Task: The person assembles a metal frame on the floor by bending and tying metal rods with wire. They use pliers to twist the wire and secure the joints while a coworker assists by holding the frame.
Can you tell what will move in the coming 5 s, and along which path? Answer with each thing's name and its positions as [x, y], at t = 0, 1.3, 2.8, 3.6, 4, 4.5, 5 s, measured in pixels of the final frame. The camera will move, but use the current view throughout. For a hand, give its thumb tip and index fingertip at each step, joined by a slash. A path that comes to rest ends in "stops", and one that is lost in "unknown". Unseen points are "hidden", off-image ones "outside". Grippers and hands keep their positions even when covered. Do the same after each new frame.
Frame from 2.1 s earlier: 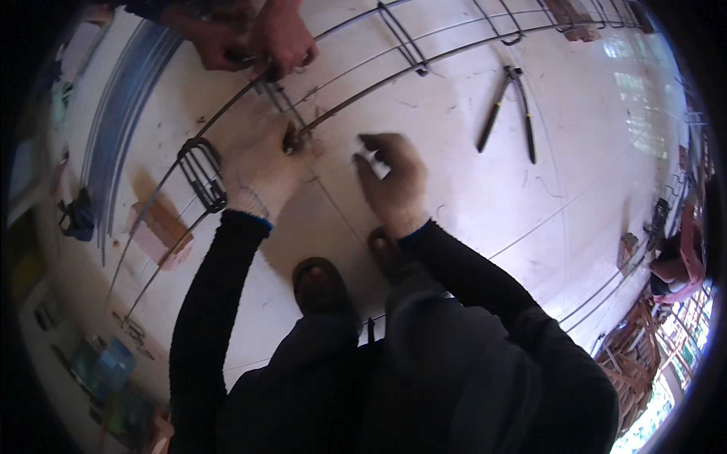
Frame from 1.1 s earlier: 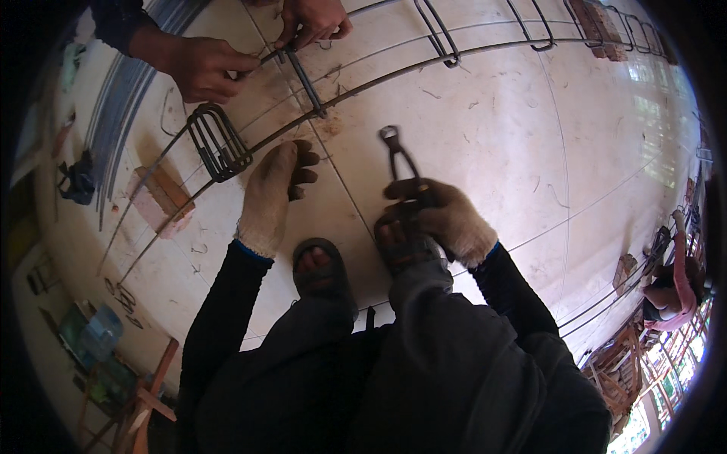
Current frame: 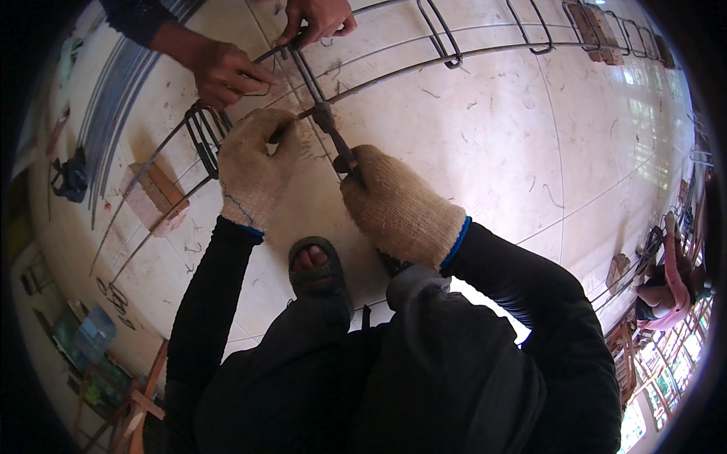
black pincer pliers: [344, 151] [368, 156] [364, 172] stops
left hand: [293, 126]/[288, 119] [363, 118]/[375, 140] [364, 123]/[369, 141] [369, 133]/[371, 144] [364, 122]/[371, 136] [351, 115]/[354, 135] [361, 122]/[365, 144]
right hand: [344, 183]/[353, 172] [373, 198]/[366, 216] [383, 214]/[399, 197] [369, 211]/[377, 202] [352, 199]/[353, 216] [349, 208]/[350, 210] [368, 217]/[354, 212]

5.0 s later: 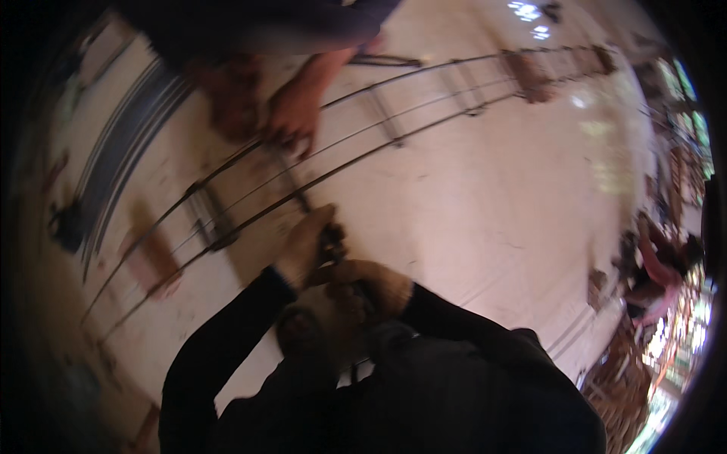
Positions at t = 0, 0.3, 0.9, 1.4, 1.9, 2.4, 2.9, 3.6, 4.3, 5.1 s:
black pincer pliers: [332, 244] [327, 232] [331, 236] [340, 230] [340, 232] [333, 233] [339, 236] [338, 251] [448, 239] [461, 237]
bunch of rectangular steel stirrups: [210, 216] [210, 216] [210, 216] [210, 216] [210, 216] [210, 216] [210, 216] [210, 216] [214, 213] [160, 260]
left hand: [330, 205]/[335, 223] [336, 208]/[338, 224] [322, 215]/[334, 232] [332, 218]/[339, 224] [327, 217]/[332, 222] [324, 205]/[344, 218] [334, 202]/[345, 217] [336, 220]/[349, 229] [207, 210]/[184, 212] [146, 272]/[141, 273]
right hand: [343, 283]/[331, 281] [328, 265]/[326, 280] [339, 267]/[327, 266] [362, 255]/[343, 250] [363, 248]/[344, 243] [345, 244]/[334, 258] [355, 275]/[355, 262] [354, 289]/[341, 285] [447, 256]/[448, 243] [462, 245]/[468, 244]

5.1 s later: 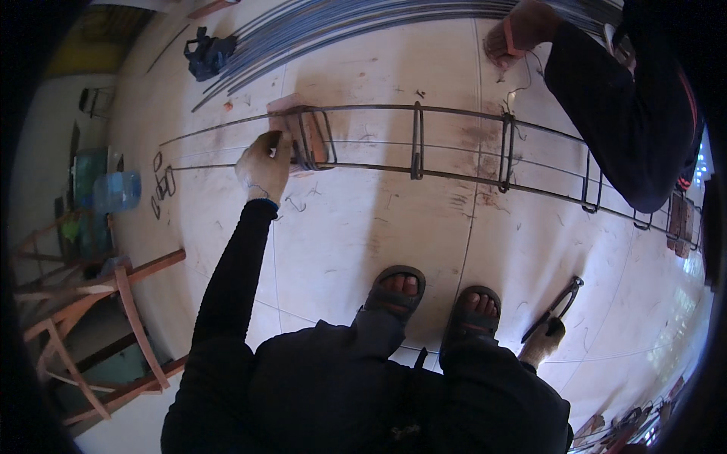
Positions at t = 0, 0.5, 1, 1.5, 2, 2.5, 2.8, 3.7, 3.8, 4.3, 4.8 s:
looped bundle of tie wire: hidden hidden hidden [601, 249] [601, 249] [517, 239] stops
left hand: [285, 138]/[277, 135] [321, 172]/[272, 173] [322, 161]/[274, 165] [305, 169]/[267, 160] [408, 235]/[405, 218] [446, 231]/[439, 217] [443, 229]/[442, 228] [455, 234]/[441, 227] [455, 230]/[441, 228] [458, 224]/[449, 214] [457, 223]/[451, 214]
right hand: [550, 316]/[553, 319] [553, 316]/[556, 317] [551, 322]/[557, 318] [547, 321]/[551, 320] [548, 292]/[555, 282] [473, 263]/[474, 257] [488, 267]/[489, 263] [512, 263]/[512, 256] stops

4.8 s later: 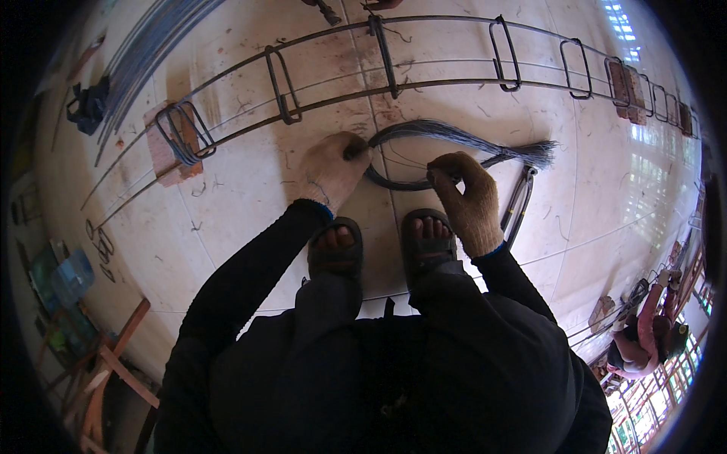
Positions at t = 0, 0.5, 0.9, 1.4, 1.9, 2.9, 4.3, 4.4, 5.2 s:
looped bundle of tie wire: [450, 148] [456, 148] [457, 152] [444, 158] [466, 194] [611, 207] [626, 212] stops
thin tie wire strands: [403, 160] [399, 179] [399, 184] [385, 200] [380, 224] [289, 198] [433, 170] [426, 170] [438, 158]
left hand: [366, 152]/[358, 146] [367, 144]/[383, 154] [370, 153]/[380, 167] [358, 164]/[363, 187] [358, 184]/[366, 206] [220, 200]/[213, 229] [325, 189]/[328, 172] [341, 178]/[344, 157] [425, 160]/[424, 174]
right hand: [435, 174]/[433, 167] [420, 190]/[418, 179] [455, 179]/[467, 138] [483, 161]/[485, 150] [518, 192]/[526, 183] [624, 239]/[629, 244] [431, 171]/[413, 176] [424, 174]/[407, 180] [491, 148]/[476, 138]

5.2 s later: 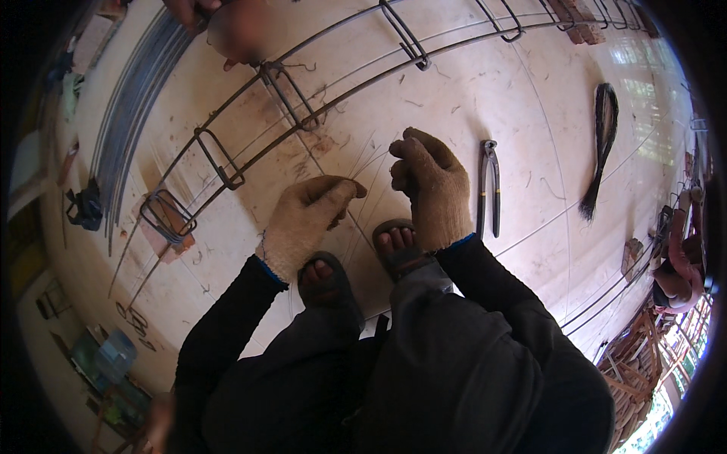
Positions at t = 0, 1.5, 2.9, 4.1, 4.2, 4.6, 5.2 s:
thin tie wire strands: [361, 176] [340, 179] [358, 180] [363, 184] [363, 184] [363, 189] [346, 183]
left hand: [346, 184]/[357, 195] [331, 177]/[353, 199] [350, 187]/[366, 204] [352, 193]/[369, 205] [355, 195]/[367, 211] [354, 201]/[366, 219] [335, 186]/[341, 191]
right hand: [410, 145]/[400, 138] [420, 161]/[425, 151] [383, 166]/[377, 165] [386, 160]/[378, 160] [385, 160]/[376, 159] [383, 163]/[374, 162] [369, 191]/[345, 160]

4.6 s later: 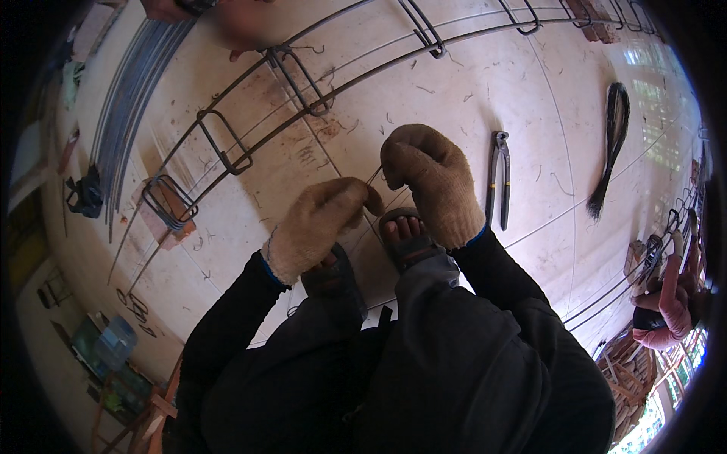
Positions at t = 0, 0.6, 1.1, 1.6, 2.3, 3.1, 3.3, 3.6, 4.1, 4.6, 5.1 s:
thin tie wire strands: [373, 177] [354, 170] [367, 172] [355, 184] [331, 202] [349, 215] [335, 231] [331, 229] [345, 222] [337, 177] [340, 192]
left hand: [362, 189]/[374, 208] [343, 173]/[349, 178] [303, 237]/[306, 252] [228, 277]/[227, 293] [218, 305]/[213, 306] [329, 230]/[333, 230] [324, 222]/[328, 226] [316, 221]/[318, 219] [330, 224]/[332, 220] [311, 210]/[315, 220] [319, 207]/[324, 216]
right hand: [394, 150]/[385, 149] [378, 179]/[355, 146] [458, 124]/[453, 118] [502, 106]/[494, 98] [408, 169]/[408, 165] [366, 215]/[361, 211] [354, 229]/[348, 226] [352, 237]/[349, 234] [364, 235]/[349, 227] [387, 189]/[369, 183] [360, 202]/[363, 192]

